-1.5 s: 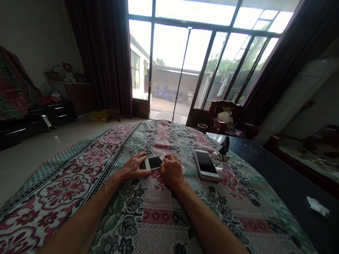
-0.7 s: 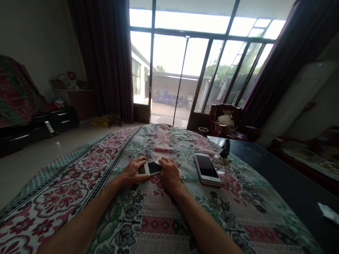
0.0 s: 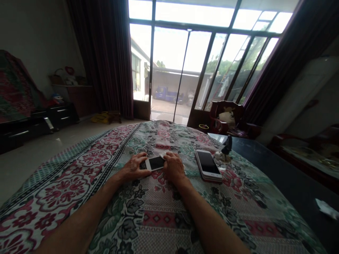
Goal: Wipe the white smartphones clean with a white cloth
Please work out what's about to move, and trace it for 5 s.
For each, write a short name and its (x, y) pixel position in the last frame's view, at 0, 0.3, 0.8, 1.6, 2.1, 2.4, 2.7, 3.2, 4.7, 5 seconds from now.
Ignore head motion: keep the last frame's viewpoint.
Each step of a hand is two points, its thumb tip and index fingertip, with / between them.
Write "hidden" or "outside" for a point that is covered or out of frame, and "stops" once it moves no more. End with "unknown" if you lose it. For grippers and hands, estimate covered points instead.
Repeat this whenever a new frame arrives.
white cloth: (169, 161) (164, 162) (168, 161) (155, 163) (169, 162) (158, 161) (175, 161) (172, 160) (174, 163) (158, 165)
right hand: (166, 161)/(161, 159) (161, 166)/(155, 165) (166, 162)/(161, 161) (151, 169)/(148, 166) (160, 164)/(159, 161) (151, 165)/(150, 167) (166, 159)/(165, 163) (166, 160)/(165, 163) (167, 159)/(166, 162) (153, 166)/(151, 168)

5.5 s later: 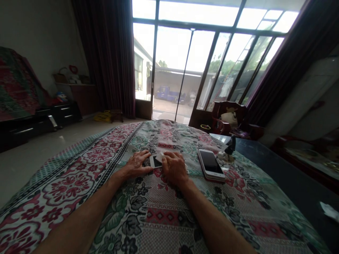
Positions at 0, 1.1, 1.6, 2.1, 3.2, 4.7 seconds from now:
white cloth: (167, 159) (167, 161) (168, 160) (172, 162) (170, 162) (177, 161)

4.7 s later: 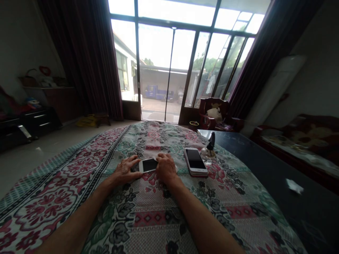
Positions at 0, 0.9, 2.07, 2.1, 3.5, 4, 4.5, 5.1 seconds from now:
white cloth: (164, 162) (157, 166) (166, 163) (166, 163) (151, 163) (150, 166) (157, 166) (166, 165)
right hand: (157, 163)/(154, 161) (153, 176)/(148, 169) (162, 168)/(159, 160) (161, 168)/(159, 160) (146, 167)/(142, 163) (143, 171)/(141, 168) (148, 174)/(142, 172) (160, 168)/(154, 168)

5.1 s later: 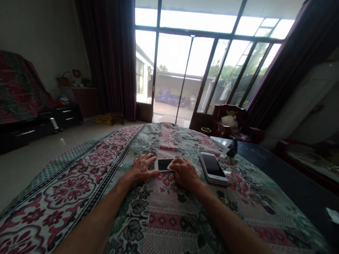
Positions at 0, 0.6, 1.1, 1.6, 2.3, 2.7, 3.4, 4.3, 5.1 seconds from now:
right hand: (175, 170)/(168, 169) (173, 167)/(171, 169) (176, 164)/(173, 160) (165, 172)/(163, 173) (173, 166)/(172, 164) (159, 174)/(159, 173) (173, 163)/(172, 165) (166, 166)/(166, 172) (172, 168)/(168, 169)

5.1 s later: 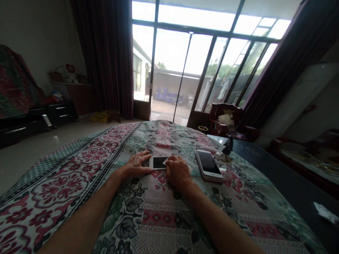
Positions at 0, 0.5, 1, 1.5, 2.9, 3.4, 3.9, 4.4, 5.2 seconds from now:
white cloth: (177, 165) (175, 163) (165, 162) (168, 164) stops
right hand: (168, 165)/(164, 167) (162, 166)/(159, 158) (154, 170)/(148, 168) (157, 168)/(152, 162) (151, 171)/(149, 162) (153, 171)/(149, 162) (154, 171)/(148, 164) (159, 170)/(152, 169) (156, 168)/(153, 164)

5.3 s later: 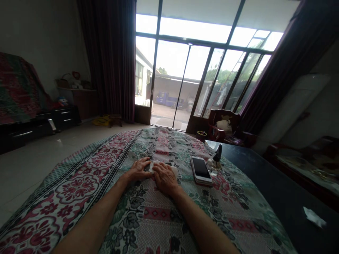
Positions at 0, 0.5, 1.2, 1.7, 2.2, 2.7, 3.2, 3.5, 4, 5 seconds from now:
white cloth: (164, 169) (166, 173) (166, 176) (174, 174) (170, 175) (180, 176) (169, 175) (170, 174) (180, 180) (181, 182)
right hand: (155, 172)/(152, 170) (155, 176)/(152, 175) (156, 181)/(151, 180) (167, 175)/(160, 174) (159, 179)/(155, 174) (171, 173)/(165, 170) (157, 178)/(152, 174) (159, 177)/(154, 173) (172, 179)/(164, 174) (174, 181)/(166, 176)

